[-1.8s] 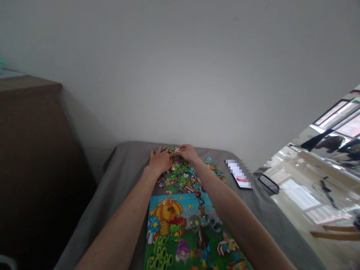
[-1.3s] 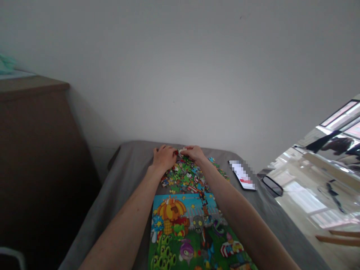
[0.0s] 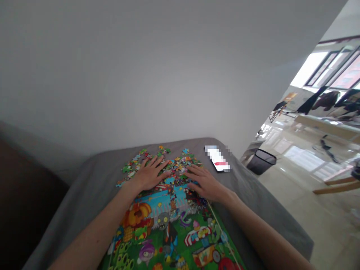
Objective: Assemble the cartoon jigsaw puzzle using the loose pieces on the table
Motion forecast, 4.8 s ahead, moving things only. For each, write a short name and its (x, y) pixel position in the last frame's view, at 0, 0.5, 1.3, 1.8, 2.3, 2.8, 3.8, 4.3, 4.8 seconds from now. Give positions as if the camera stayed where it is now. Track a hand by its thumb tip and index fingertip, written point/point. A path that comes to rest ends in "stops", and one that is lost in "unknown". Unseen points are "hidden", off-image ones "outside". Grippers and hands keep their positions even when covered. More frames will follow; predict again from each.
left hand: (169, 173)/(169, 162) (166, 159)/(161, 150) (164, 161)/(165, 156) (162, 153)/(161, 154) (167, 153)/(165, 153) (157, 157)/(158, 159) (138, 169)/(140, 163) unknown
right hand: (189, 184)/(183, 173) (189, 178)/(186, 167) stops

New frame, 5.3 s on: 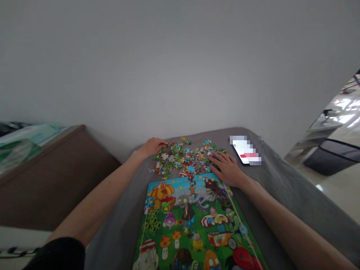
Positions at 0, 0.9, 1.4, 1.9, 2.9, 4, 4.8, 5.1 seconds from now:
left hand: (165, 146)/(167, 147) (167, 159)/(170, 155) (165, 156)/(171, 156) (168, 148)/(170, 146) (170, 160)/(171, 157) (163, 155)/(167, 156) (181, 156)/(180, 148) (183, 161)/(182, 150)

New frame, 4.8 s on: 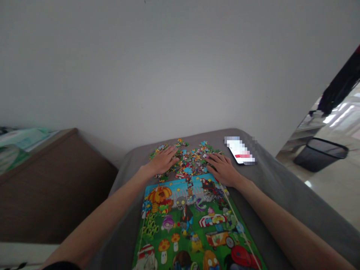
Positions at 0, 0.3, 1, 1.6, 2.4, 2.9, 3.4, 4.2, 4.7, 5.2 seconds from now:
left hand: (178, 159)/(177, 150) (180, 163)/(178, 152) (170, 172)/(172, 161) (168, 172)/(168, 158) (171, 169)/(175, 160) (170, 173)/(173, 162) (157, 161)/(161, 152) (164, 169)/(169, 159) (158, 163)/(158, 154) (165, 169)/(166, 159)
right hand: (208, 167)/(204, 160) (208, 165)/(205, 160) (207, 164)/(203, 156) (180, 163)/(181, 152) (179, 168)/(180, 155) (176, 166)/(176, 155) (172, 175)/(170, 164) (171, 175)/(169, 162) (167, 179)/(166, 165) (162, 157)/(165, 147)

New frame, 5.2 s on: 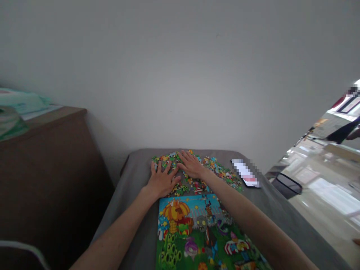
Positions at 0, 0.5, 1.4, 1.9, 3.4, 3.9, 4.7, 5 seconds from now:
left hand: (180, 178)/(179, 168) (177, 169)/(177, 168) stops
right hand: (177, 164)/(178, 154) (172, 161)/(172, 154) (197, 165)/(198, 155) (212, 164)/(210, 157) (230, 171)/(227, 172) (234, 234)/(225, 207) (218, 174)/(215, 164) (212, 168)/(211, 160)

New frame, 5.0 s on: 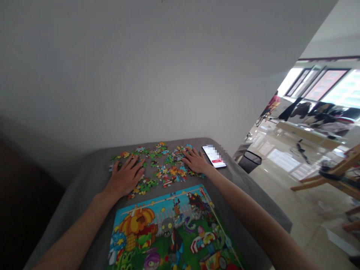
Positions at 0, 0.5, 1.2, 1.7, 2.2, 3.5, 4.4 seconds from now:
left hand: (141, 170)/(144, 161) (141, 170)/(144, 161) (141, 170)/(144, 160) (141, 170)/(144, 160) (141, 171)/(144, 161) (152, 172)/(155, 164) (153, 179)/(153, 177)
right hand: (182, 159)/(181, 151) (176, 152)/(177, 145) (188, 148)/(186, 142) (182, 164)/(182, 154) (182, 155)/(182, 148) (182, 165)/(180, 154) (163, 159)/(165, 148)

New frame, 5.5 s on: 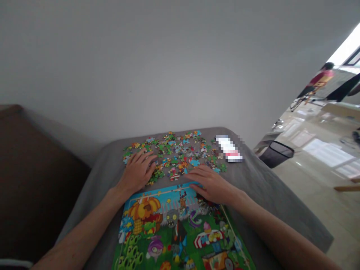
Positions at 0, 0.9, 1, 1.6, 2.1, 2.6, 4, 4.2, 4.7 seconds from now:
light blue puzzle piece: (195, 163) (195, 163) (195, 163) (197, 174) hidden hidden hidden hidden hidden
red and white striped puzzle piece: (174, 176) (174, 176) (174, 176) (174, 176) (174, 176) (174, 176) (171, 178) (174, 214) (172, 221)
left hand: (154, 164)/(156, 158) (176, 191)/(175, 192) (180, 208)/(180, 206) (170, 196)/(175, 193) (169, 196)/(176, 194) (167, 194)/(173, 191) (163, 183)/(167, 180) (169, 217)/(171, 217) (167, 179)/(171, 172)
right hand: (192, 183)/(184, 178) (197, 165)/(197, 161) (195, 166)/(195, 161) (197, 173)/(197, 173) (190, 164)/(188, 158) (189, 186)/(185, 188) (184, 173)/(183, 173) (183, 174)/(181, 171) (182, 176)/(180, 173)

